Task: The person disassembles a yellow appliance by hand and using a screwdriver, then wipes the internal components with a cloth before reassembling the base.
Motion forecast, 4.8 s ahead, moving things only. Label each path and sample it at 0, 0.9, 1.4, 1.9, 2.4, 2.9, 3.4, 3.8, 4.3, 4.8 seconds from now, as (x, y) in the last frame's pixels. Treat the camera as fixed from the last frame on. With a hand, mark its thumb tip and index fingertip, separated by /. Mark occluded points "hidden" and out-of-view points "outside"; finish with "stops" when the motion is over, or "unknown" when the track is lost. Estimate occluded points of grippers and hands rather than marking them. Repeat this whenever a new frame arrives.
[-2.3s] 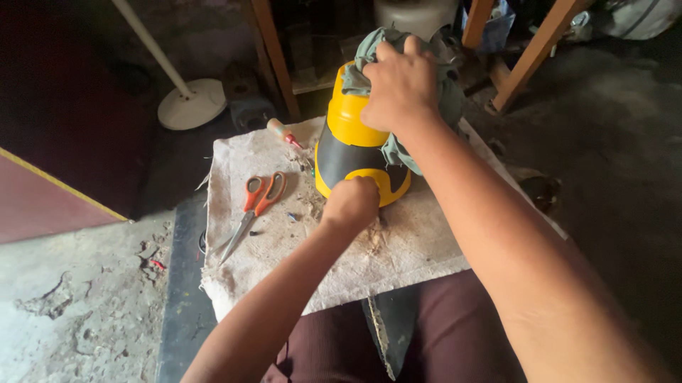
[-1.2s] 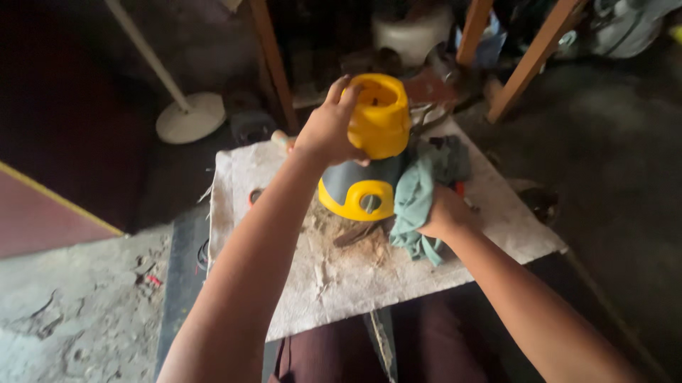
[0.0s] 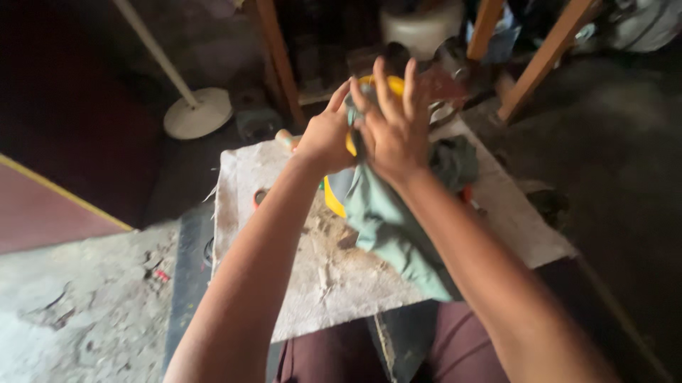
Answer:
yellow and black blender base: (367, 151) (356, 173) (359, 155) (365, 145) (370, 144) (375, 147) (372, 150) (375, 154) stops
green cloth: (400, 207) (398, 138) (385, 162) (387, 162) (390, 169) (388, 171) (387, 173) (392, 177) (406, 173) (402, 157)
left hand: (361, 155)/(360, 84) (357, 150)/(365, 108) (367, 138)/(364, 101) (357, 145)/(359, 103) (384, 45)/(387, 31) (389, 49)/(383, 41) (389, 55)/(382, 44) (385, 59)/(378, 50) (388, 114)/(379, 84) (352, 101)/(348, 88)
right hand: (361, 123)/(353, 85) (363, 48)/(365, 53) (362, 70)/(367, 78) (362, 66)/(375, 75) (371, 71)/(374, 70) (375, 74)/(376, 73) (373, 77)/(375, 78) (375, 75)/(377, 79) (362, 72)/(359, 73) (377, 56)/(378, 50)

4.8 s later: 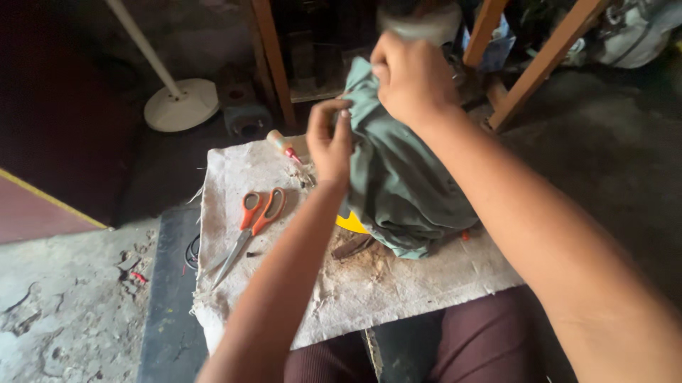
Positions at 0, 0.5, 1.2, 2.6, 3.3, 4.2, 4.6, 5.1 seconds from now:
yellow and black blender base: (371, 170) (371, 170) (384, 168) (392, 159) (384, 165) (379, 154) (374, 152) (378, 149)
green cloth: (400, 170) (333, 131) (304, 198) (315, 194) (311, 198) (308, 215) (305, 220) (309, 220)
left hand: (350, 110)/(347, 95) (230, 81)/(233, 50) (392, 115)/(361, 79) (387, 127)/(362, 100) (383, 151)/(372, 132) (381, 209)/(380, 199) (383, 223)/(378, 212) (385, 227)/(381, 213)
right hand: (378, 65)/(380, 60) (374, 41)/(369, 49) (380, 95)/(378, 83) (381, 75)/(385, 72) (376, 75)/(382, 76) (374, 73)/(379, 75) stops

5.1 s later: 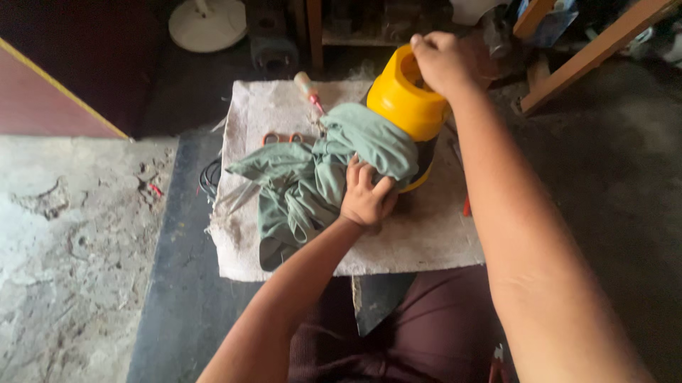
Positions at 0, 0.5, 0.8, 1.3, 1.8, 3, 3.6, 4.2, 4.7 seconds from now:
yellow and black blender base: (405, 119) (408, 125) (406, 124) (406, 111) (411, 127) (421, 125) (415, 115) (417, 123) (414, 109)
green cloth: (325, 176) (327, 155) (342, 152) (331, 158) (332, 153) (350, 128) (332, 157) (343, 138) (325, 156)
left hand: (394, 195)/(394, 181) (404, 160)/(401, 127) (385, 168)/(405, 149) (394, 188)/(406, 167) (405, 69)/(387, 45) (434, 80)/(420, 49) (391, 151)/(372, 123) (436, 110)/(395, 78) (399, 154)/(357, 136)
right hand: (413, 40)/(421, 48) (411, 39)/(418, 47) (412, 37)/(421, 46) (415, 35)/(423, 43) (422, 38)/(428, 40) (435, 29)/(442, 37) (432, 26)/(439, 35) stops

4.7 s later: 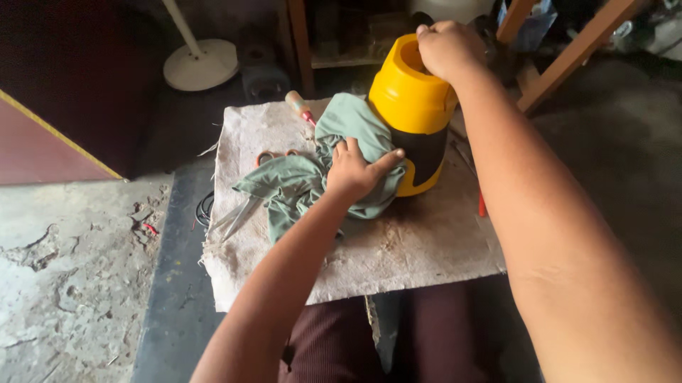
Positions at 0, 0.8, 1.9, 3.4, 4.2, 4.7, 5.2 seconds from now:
green cloth: (325, 170) (244, 147) (315, 147) (311, 169) (307, 160) (314, 151) (327, 170)
left hand: (402, 160)/(355, 147) (279, 132)/(277, 126) (412, 135)/(411, 126) (360, 150)/(358, 97) (391, 152)/(393, 97) (430, 121)/(401, 46) (416, 206)/(427, 149)

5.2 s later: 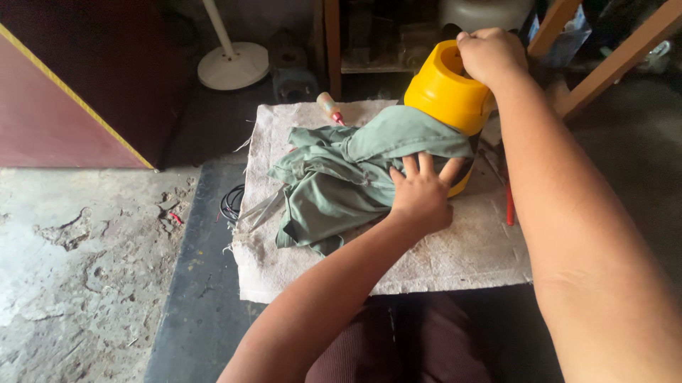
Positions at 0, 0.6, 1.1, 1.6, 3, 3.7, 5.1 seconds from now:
yellow and black blender base: (441, 117) (446, 127) (445, 126) (439, 124) (437, 131) (457, 130) (431, 121)
green cloth: (357, 170) (360, 147) (371, 159) (344, 172) (322, 179) (326, 180) (325, 185)
left hand: (444, 210)/(458, 154) (428, 169)/(465, 117) (449, 155)/(476, 115) (401, 189)/(412, 154) (373, 178)/(369, 165) (386, 178)/(375, 155) (389, 183)/(377, 147)
right hand: (463, 35)/(465, 43) (461, 38)/(466, 45) (461, 37)/(466, 44) (457, 41)/(462, 47) (447, 42)/(457, 58) (507, 43)/(503, 61) (439, 72)/(462, 43)

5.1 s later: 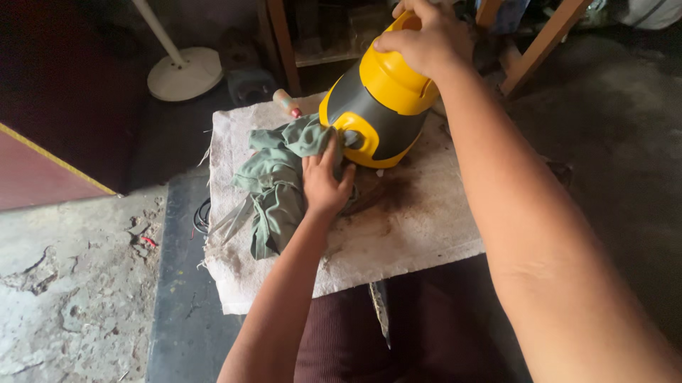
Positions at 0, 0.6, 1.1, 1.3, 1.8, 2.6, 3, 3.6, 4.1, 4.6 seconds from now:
yellow and black blender base: (384, 98) (370, 94) (377, 98) (373, 95) (377, 100) (373, 86) (373, 86) (380, 92) (376, 101) hidden
green cloth: (288, 179) (282, 179) (290, 176) (284, 175) (285, 181) (283, 184) (283, 185) (318, 201) (310, 209) (345, 194)
left hand: (353, 166)/(335, 132) (359, 189)/(344, 156) (370, 192)/(374, 161) (364, 189)/(362, 158) (356, 180)/(346, 158) (301, 158)/(299, 152) (338, 154)/(331, 146) (376, 93)/(386, 26) (382, 105)/(394, 40) unknown
right hand: (384, 46)/(402, 13) (355, 45)/(368, 18) (363, 39)/(394, 20) (365, 39)/(400, 20) (361, 41)/(395, 23) (341, 151)/(316, 132) (338, 183)/(334, 156) (331, 197)/(329, 161) (339, 195)/(341, 176) (416, 108)/(415, 89)

